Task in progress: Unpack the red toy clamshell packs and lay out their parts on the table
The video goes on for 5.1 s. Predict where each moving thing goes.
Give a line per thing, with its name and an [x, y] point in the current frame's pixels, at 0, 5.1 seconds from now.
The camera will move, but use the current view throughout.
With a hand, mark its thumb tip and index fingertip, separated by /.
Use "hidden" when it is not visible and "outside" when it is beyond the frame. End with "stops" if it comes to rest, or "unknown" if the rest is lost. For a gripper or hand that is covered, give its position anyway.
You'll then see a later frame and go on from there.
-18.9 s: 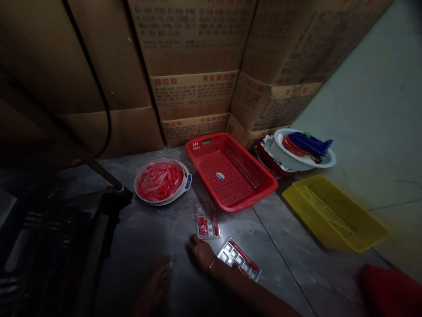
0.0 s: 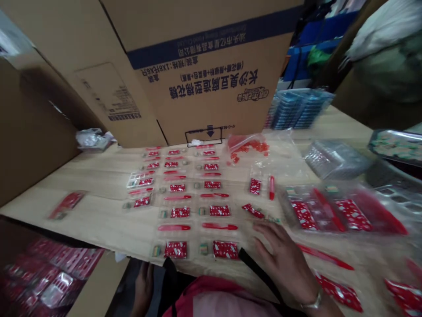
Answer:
left hand: [152, 258]/[154, 258] [138, 208]/[130, 200]

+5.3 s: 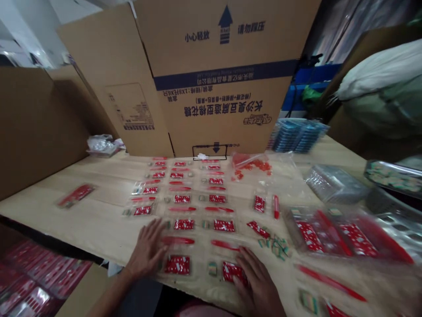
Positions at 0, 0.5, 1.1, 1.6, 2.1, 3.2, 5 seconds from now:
clear clamshell pack with red toy parts: [140, 209] [140, 209] [140, 209] [140, 209] [140, 209] [140, 209] [136, 219]
left hand: [161, 240]/[162, 220] [175, 265]/[178, 235] [190, 242]/[191, 218] [188, 230]/[186, 207] [189, 221]/[187, 200] [191, 222]/[185, 202] [133, 230]/[138, 229]
right hand: [234, 275]/[234, 256] [232, 272]/[230, 252] [207, 241]/[207, 218] [205, 227]/[205, 208] [204, 216]/[207, 198] [204, 216]/[207, 202] unknown

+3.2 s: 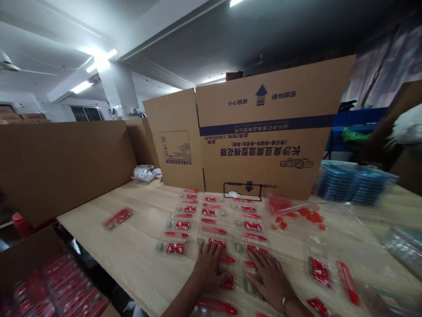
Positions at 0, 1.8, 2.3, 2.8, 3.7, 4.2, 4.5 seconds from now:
clear clamshell pack with red toy parts: [173, 245] [170, 256] [169, 260] outside hidden hidden hidden
left hand: [232, 277]/[223, 248] [169, 270]/[173, 271] [171, 273]/[176, 275] outside outside outside outside/[207, 310]

